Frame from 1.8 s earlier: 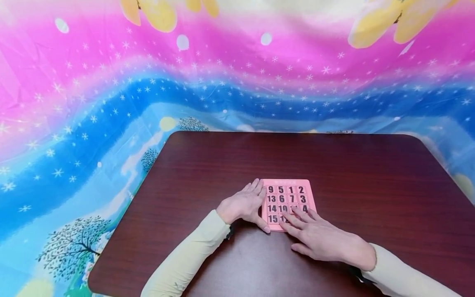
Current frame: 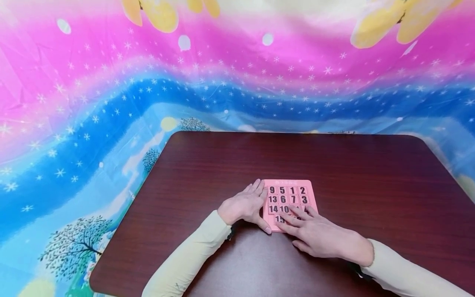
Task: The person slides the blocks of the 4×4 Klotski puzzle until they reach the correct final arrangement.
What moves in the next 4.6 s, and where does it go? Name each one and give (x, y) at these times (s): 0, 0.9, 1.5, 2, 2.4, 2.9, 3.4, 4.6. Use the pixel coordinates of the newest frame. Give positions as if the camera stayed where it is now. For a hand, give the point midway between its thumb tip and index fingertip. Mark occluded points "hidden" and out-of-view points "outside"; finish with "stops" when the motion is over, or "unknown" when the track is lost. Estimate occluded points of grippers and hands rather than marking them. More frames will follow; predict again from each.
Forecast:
pink number 14 tile: (274, 209) (274, 209) (273, 210) (273, 210) (273, 216) stops
pink number 13 tile: (273, 199) (273, 199) (273, 199) (273, 199) (273, 199) (273, 199) (273, 201) (273, 209)
right hand: (288, 235) (283, 225) (282, 227) (281, 227) (281, 233) (282, 222) (278, 211) (276, 201)

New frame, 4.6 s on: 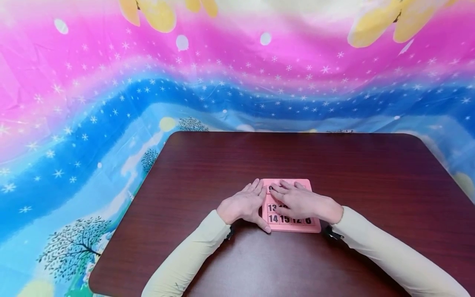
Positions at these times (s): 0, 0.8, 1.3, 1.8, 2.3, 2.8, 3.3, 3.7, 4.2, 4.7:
pink number 5 tile: (281, 189) (281, 189) (281, 189) (281, 189) (271, 190) stops
pink number 1 tile: (291, 190) (291, 190) hidden hidden hidden hidden (291, 189) (288, 189) (282, 189) (281, 190)
right hand: (275, 201) (277, 211) (286, 203) (287, 201) (277, 200) (286, 199) (295, 200) (290, 201) (287, 200) (303, 198)

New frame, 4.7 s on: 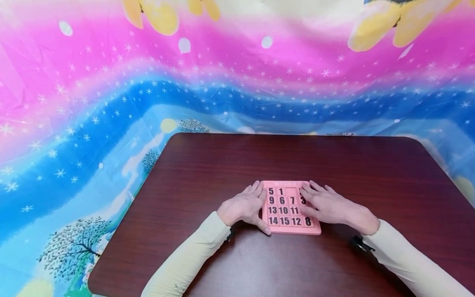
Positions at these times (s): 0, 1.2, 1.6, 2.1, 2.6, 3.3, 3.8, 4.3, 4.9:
pink number 4 tile: hidden hidden hidden hidden (305, 210) (306, 211) (304, 205) (303, 200) (303, 201)
right hand: (303, 200) (294, 203) (303, 211) (305, 211) (304, 206) (309, 226) (308, 221) (308, 216) (309, 237)

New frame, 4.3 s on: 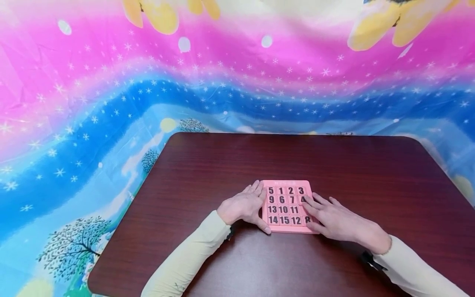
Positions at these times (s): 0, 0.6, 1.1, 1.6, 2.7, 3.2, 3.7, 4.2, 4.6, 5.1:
pink number 12 tile: (296, 221) (296, 221) (296, 221) (296, 221) (300, 221) (307, 221) (307, 221) (308, 220) (308, 220) hidden
pink number 15 tile: (285, 220) (285, 220) (285, 220) (285, 220) (285, 220) (285, 220) (285, 220) (285, 220) (292, 221) (296, 220)
pink number 8 tile: (308, 220) (307, 220) (307, 218) (305, 210) stops
right hand: (307, 215) (309, 236) (310, 238) (309, 228) (304, 238) (311, 235) (294, 234) (292, 235) (299, 235) (300, 234)

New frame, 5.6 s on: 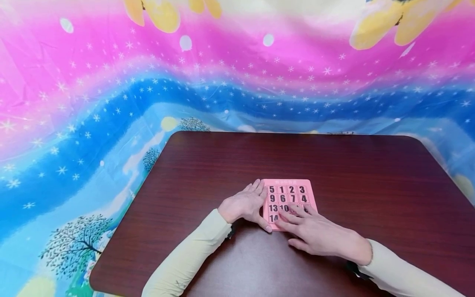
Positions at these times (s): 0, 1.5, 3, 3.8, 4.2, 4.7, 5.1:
pink number 14 tile: (274, 219) (286, 219) hidden hidden hidden (286, 220) (286, 220)
pink number 13 tile: (273, 208) (273, 208) (273, 209) (273, 216) stops
right hand: (286, 234) (294, 233) (280, 224) (280, 230) (280, 231) (279, 213) (277, 212)

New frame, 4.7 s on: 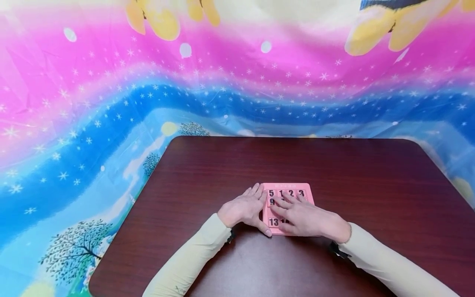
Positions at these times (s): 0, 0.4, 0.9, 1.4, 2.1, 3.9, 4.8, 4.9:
pink number 9 tile: (272, 201) (272, 202) (272, 208) (272, 212) stops
pink number 1 tile: (281, 193) (281, 193) (281, 193) (281, 193) hidden (281, 193) (271, 193) (271, 193)
right hand: (278, 217) (276, 216) (277, 223) (278, 221) (277, 206) (285, 206) (275, 205) (277, 205)

